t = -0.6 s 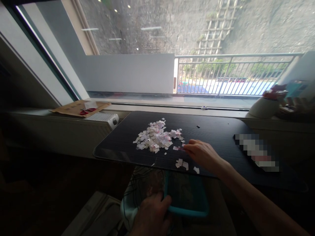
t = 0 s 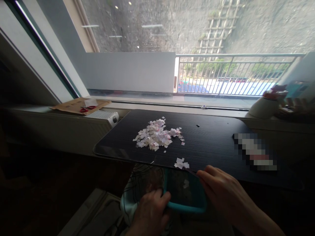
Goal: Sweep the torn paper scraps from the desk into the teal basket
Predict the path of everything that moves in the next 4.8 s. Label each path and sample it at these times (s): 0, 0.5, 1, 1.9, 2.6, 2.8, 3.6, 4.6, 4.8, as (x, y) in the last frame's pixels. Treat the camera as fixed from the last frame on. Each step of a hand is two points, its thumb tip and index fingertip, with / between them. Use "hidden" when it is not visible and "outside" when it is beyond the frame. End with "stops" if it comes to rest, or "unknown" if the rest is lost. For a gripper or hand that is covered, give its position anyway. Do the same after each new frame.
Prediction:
translucent pink plastic scraper: (192, 172) (186, 173) (184, 159) (173, 146) (180, 152) (184, 156) (180, 151) (169, 157) (173, 156)
left hand: (164, 209)/(168, 204) (162, 211)/(167, 204) (162, 211)/(166, 206) (161, 210)/(164, 204) (162, 210)/(166, 204) (163, 210)/(166, 205) (164, 211)/(167, 204) (164, 213)/(170, 205) (168, 214)/(172, 206)
right hand: (203, 175)/(199, 179) (195, 175)/(193, 181) (191, 163)/(190, 169) (178, 148)/(177, 153) (185, 153)/(187, 159) (188, 154)/(190, 161) (187, 153)/(189, 159) (177, 156)/(179, 162) (178, 159)/(179, 165)

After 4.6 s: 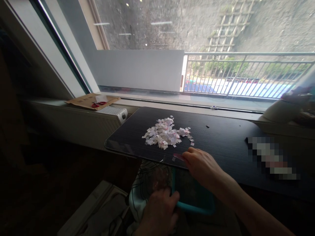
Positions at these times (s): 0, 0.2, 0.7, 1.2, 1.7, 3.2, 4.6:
translucent pink plastic scraper: (179, 157) (183, 156) (168, 168) (173, 166) (178, 166) (196, 139) (174, 164)
right hand: (187, 157)/(188, 163) (188, 160)/(188, 165) (177, 171)/(176, 178) (184, 167)/(184, 174) (188, 168)/(186, 174) (202, 140)/(200, 143) (183, 170)/(181, 175)

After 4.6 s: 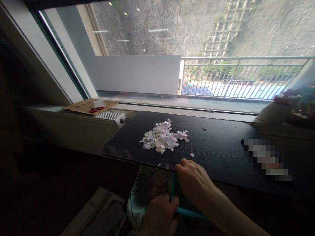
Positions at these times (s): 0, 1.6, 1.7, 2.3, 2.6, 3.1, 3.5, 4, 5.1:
translucent pink plastic scraper: (172, 168) (195, 148) (196, 150) (198, 157) (200, 163) (198, 163) (204, 168) (206, 174) (181, 163)
right hand: (181, 174)/(179, 179) (203, 151)/(199, 147) (203, 152)/(199, 149) (203, 158)/(201, 153) (205, 163)/(202, 158) (207, 165)/(203, 160) (211, 169)/(208, 164) (213, 176)/(209, 170) (189, 163)/(185, 159)

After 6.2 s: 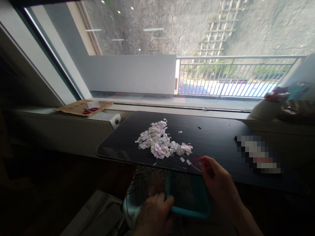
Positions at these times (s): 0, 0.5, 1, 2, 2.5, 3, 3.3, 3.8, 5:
translucent pink plastic scraper: (196, 163) (191, 158) (187, 155) (195, 160) (196, 168) (186, 151) (182, 155) (178, 158) (177, 155)
right hand: (201, 163)/(199, 158) (198, 161)/(195, 156) (195, 159)/(192, 154) (200, 165)/(197, 160) (203, 171)/(200, 167) (192, 154)/(190, 150) (189, 159)/(186, 154) (183, 160)/(181, 157) (185, 157)/(182, 155)

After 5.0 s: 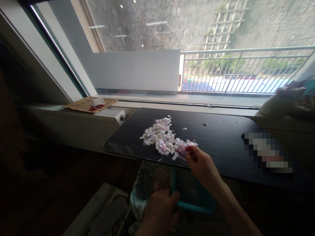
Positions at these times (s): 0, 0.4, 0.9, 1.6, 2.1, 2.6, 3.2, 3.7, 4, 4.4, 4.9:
translucent pink plastic scraper: (182, 151) (185, 157) (192, 154) (195, 157) (191, 154) (184, 155) (182, 162) (195, 162) (198, 164) (191, 149) (190, 152)
right hand: (190, 154)/(187, 152) (193, 158)/(190, 155) (199, 156)/(197, 153) (199, 158)/(197, 155) (197, 156)/(195, 153) (192, 157)/(189, 154) (186, 167)/(183, 163) (203, 163)/(200, 160) (205, 167)/(202, 164) (197, 150)/(194, 147) (199, 155)/(195, 153)

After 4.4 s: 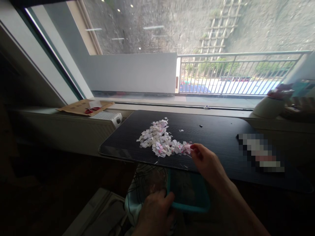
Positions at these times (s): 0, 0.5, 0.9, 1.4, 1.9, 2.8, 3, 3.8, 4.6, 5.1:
translucent pink plastic scraper: (187, 150) (186, 153) (182, 154) (195, 163) (199, 165) (195, 155) (192, 153) (187, 154) (179, 162) (165, 173)
right hand: (193, 152)/(190, 149) (195, 156)/(191, 155) (191, 157)/(187, 155) (200, 163)/(198, 161) (205, 167)/(202, 164) (202, 158)/(199, 155) (200, 156)/(197, 153) (195, 157)/(191, 154) (187, 164)/(184, 161) (175, 173)/(171, 170)

